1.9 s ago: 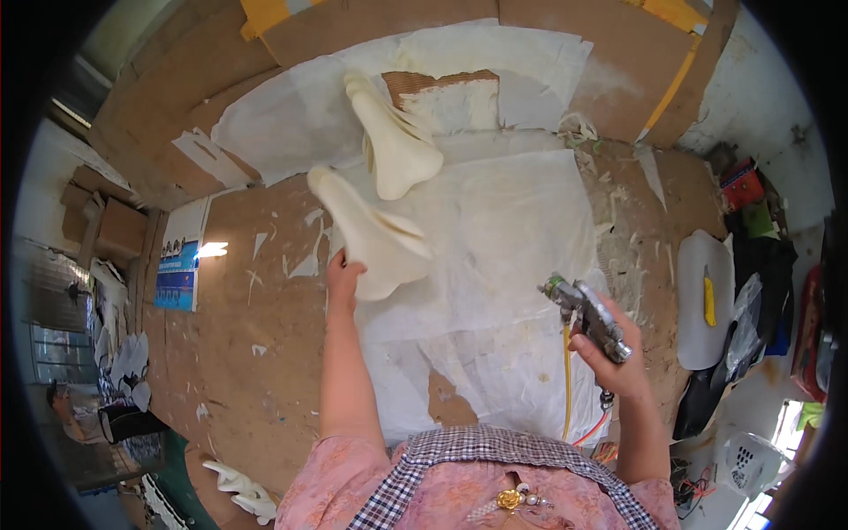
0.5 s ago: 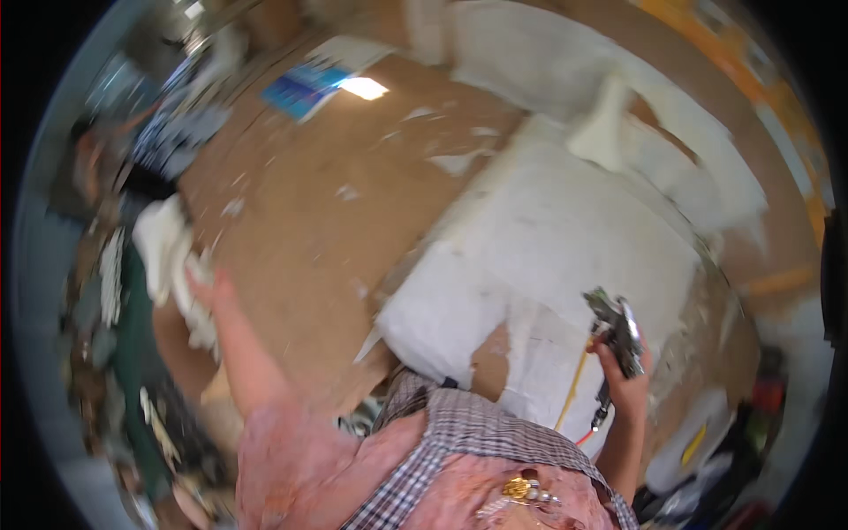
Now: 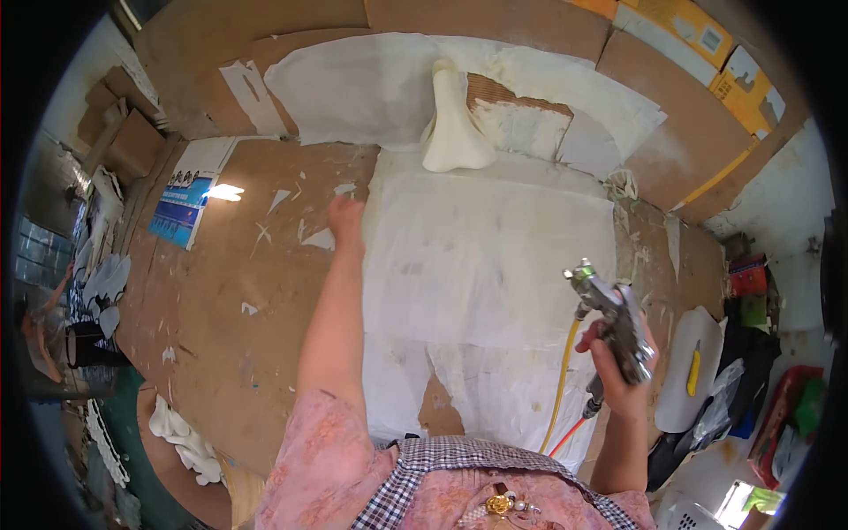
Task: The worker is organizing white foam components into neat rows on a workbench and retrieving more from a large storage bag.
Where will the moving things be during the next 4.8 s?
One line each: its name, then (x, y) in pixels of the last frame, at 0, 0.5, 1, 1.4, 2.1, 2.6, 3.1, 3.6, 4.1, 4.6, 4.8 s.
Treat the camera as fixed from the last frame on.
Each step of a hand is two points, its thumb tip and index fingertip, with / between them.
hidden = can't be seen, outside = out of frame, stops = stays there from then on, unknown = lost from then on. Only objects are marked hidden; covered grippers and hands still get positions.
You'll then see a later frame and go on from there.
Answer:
metal spray gun: (615, 318) (589, 290) (589, 269) (627, 280) (539, 377) (562, 389) hidden hidden hidden (498, 452) hidden
white foam saddle: (453, 127) (463, 124) (361, 182) (476, 139) (145, 382) hidden hidden hidden hidden hidden hidden
white foam saddle: hidden hidden (453, 114) (457, 96) (169, 383) hidden hidden hidden hidden hidden hidden
white foam saddle: hidden hidden hidden hidden hidden (406, 416) (406, 416) (416, 387) (398, 509) (344, 435) (412, 264)
left hand: (359, 204)/(343, 195) (427, 164)/(425, 160) (332, 202)/(327, 197) (436, 139)/(434, 136) (180, 399)/(177, 405) outside outside/(401, 529) (416, 499)/(412, 495) (404, 514)/(378, 509) (348, 470)/(336, 468) (355, 445)/(344, 433)
right hand: (589, 343)/(605, 296) (574, 331)/(591, 288) (576, 312)/(592, 268) (611, 317)/(625, 274) (552, 368)/(559, 340) (580, 350)/(593, 318) (407, 474)/(400, 466) (418, 408)/(429, 399) (396, 498)/(409, 497) (374, 447)/(357, 415) (435, 291)/(436, 262)

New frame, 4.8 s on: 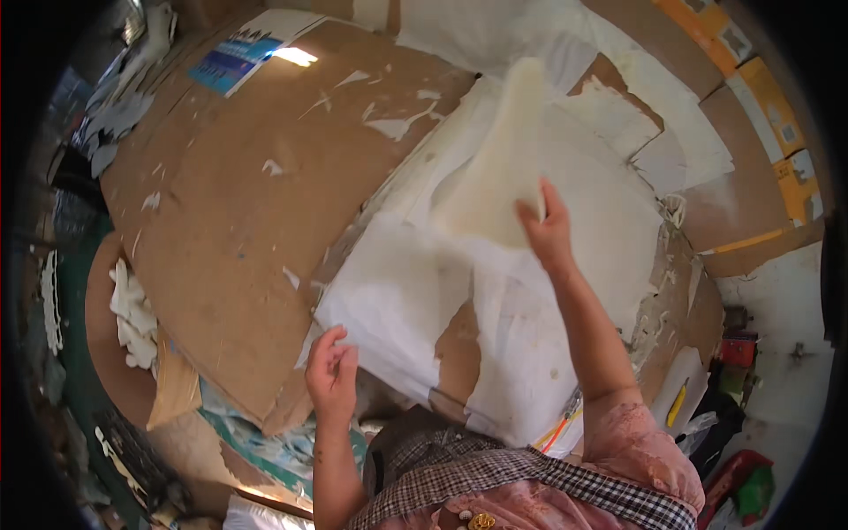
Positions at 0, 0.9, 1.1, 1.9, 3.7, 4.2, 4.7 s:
striped woven sack: (272, 444) (272, 444) (249, 409) (219, 494) (218, 484) outside (121, 496)
white foam saddle: (501, 170) (554, 136) stops
left hand: (351, 351)/(341, 333) (317, 452)/(307, 457) (303, 422)/(288, 425) outside (256, 517)/(253, 514) unknown
right hand: (518, 204)/(529, 177) (335, 452)/(321, 448) (322, 464)/(314, 458) (219, 407)/(211, 408) (218, 381)/(219, 380) (99, 461)/(98, 464) unknown

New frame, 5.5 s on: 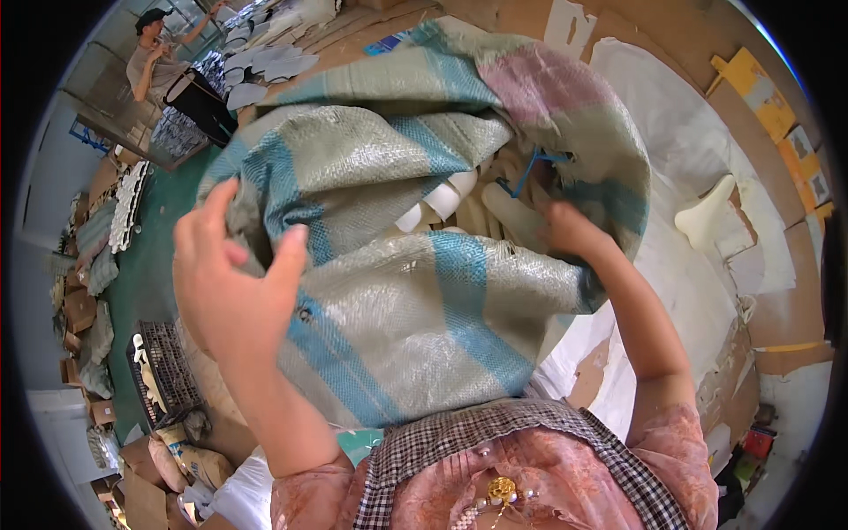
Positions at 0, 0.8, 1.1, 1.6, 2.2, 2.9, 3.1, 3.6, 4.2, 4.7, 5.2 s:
striped woven sack: (424, 238) (673, 230) (712, 247) (598, 229) (551, 221) stops
white foam saddle: hidden (477, 243) (745, 219) (700, 219) (700, 219) (700, 219) (700, 219) (700, 219) hidden hidden hidden
long stack of foam saddles: hidden hidden (544, 201) (544, 201) (505, 196) (518, 202) (519, 213) (607, 200) (793, 237) (684, 259) (684, 259)
left hand: (295, 242)/(240, 187) (478, 141)/(462, 112) (501, 267)/(496, 248) (457, 263)/(437, 256) (486, 208)/(451, 191) (527, 133)/(515, 139) (513, 178)/(490, 167) (579, 249)/(573, 208) (793, 230)/(788, 206) (696, 264)/(686, 229) (511, 277)/(503, 262)
right hand: (539, 228)/(538, 217) (518, 247)/(515, 245) (744, 212)/(756, 202) (740, 194)/(744, 184) (524, 135)/(527, 117) (545, 190)/(556, 156) (556, 214)/(563, 164) (654, 203)/(687, 154) unknown

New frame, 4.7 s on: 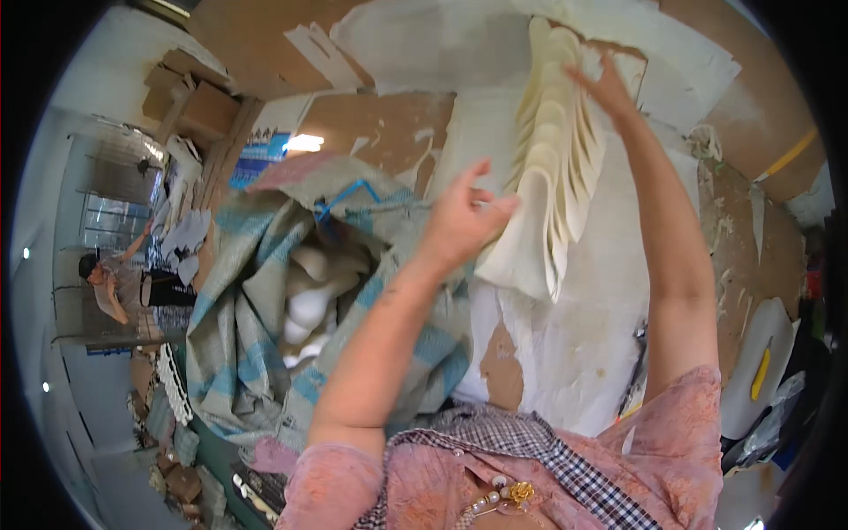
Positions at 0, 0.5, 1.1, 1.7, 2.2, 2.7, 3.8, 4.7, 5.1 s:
striped woven sack: (318, 298) (318, 298) (320, 334) (340, 356) (334, 368) (319, 361) (324, 331) stops
stack of foam saddles: hidden hidden hidden hidden hidden (276, 393) (276, 351) (294, 350) (287, 338)
white foam saddle: hidden hidden hidden hidden hidden hidden (279, 307) (321, 314) (269, 307)
left hand: (507, 205)/(479, 167) (318, 361)/(315, 349) (344, 434)/(338, 413) (319, 459)/(292, 447) (302, 433)/(280, 422) (232, 416)/(212, 411) (251, 360)/(236, 338) (274, 357)/(261, 332) (264, 344)/(253, 317)
right hand: (563, 64)/(598, 46) (561, 289)/(581, 289) (571, 246)/(574, 261) (451, 418)/(455, 409) (347, 359)/(342, 334) (279, 340)/(274, 331) (286, 306)/(271, 278) (319, 300)/(314, 266) (293, 323)/(294, 282)

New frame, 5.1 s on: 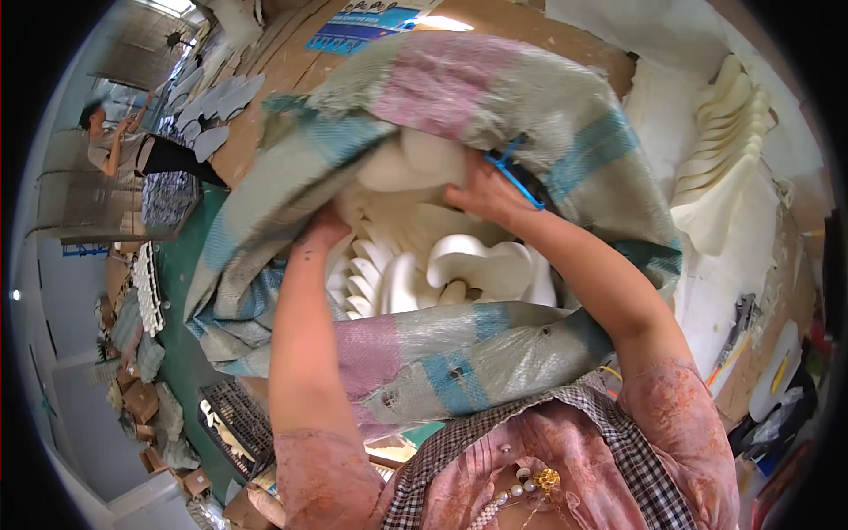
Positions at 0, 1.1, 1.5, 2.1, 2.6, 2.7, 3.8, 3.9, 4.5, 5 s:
metal spray gun: (742, 313) (742, 313) (742, 313) (742, 313) (742, 313) (742, 313) (742, 313) (742, 313) (743, 304) (741, 367)
striped woven sack: (437, 232) (437, 232) (437, 232) (437, 232) (472, 215) (445, 223) (459, 223) (459, 223) (459, 223) (443, 241)
stack of foam saddles: (391, 219) (810, 252) (768, 262) (758, 202) stops
white foam saddle: (413, 162) hidden (774, 162) hidden hidden hidden hidden hidden hidden hidden
white foam saddle: hidden (432, 16) (432, 16) (432, 16) (432, 16) (432, 16) (571, 1) (676, 57) (758, 256) (758, 256)

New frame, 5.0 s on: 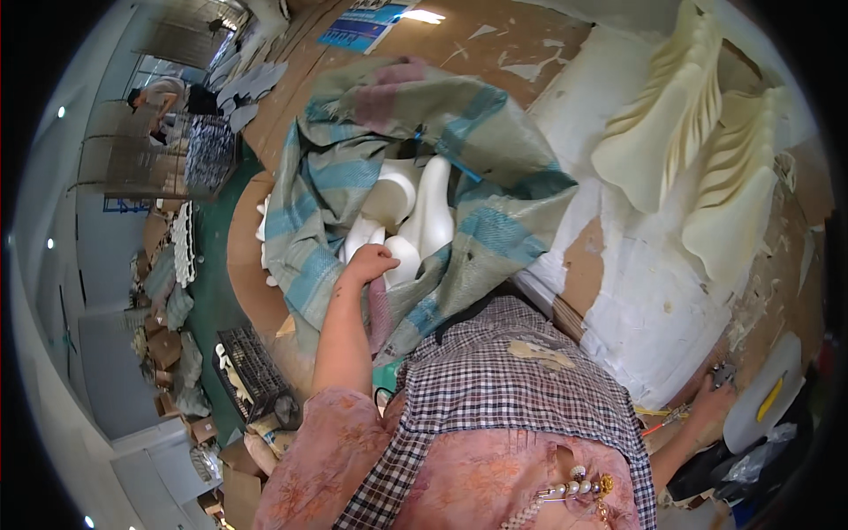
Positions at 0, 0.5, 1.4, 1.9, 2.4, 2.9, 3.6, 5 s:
metal spray gun: (721, 376) (699, 382) (699, 382) hidden hidden hidden hidden hidden
striped woven sack: (404, 205) (392, 220) (401, 248) stops
white foam saddle: (400, 260) (400, 260) (393, 285) (470, 230) (489, 251) (489, 251) hidden hidden
pair of nested foam saddles: (364, 241) (364, 241) (362, 281) (347, 275) (345, 306) (352, 345) (339, 344) (664, 187)
white foam saddle: hidden hidden hidden (406, 287) (405, 301) (424, 323) (365, 264) (725, 275)
left hand: (395, 260)/(388, 255) (313, 299)/(283, 281) (385, 292)/(365, 261) (362, 293)/(338, 272) (377, 322)/(345, 309) (370, 342)/(341, 335) (389, 345)/(369, 314) (643, 209)/(628, 167)
right hand: (713, 371)/(726, 370) (427, 359)/(423, 345) (401, 295)/(405, 289) (498, 261)/(484, 247) (421, 311)/(433, 295) (450, 333)/(448, 327) (430, 219)/(408, 211) (679, 193)/(684, 179)

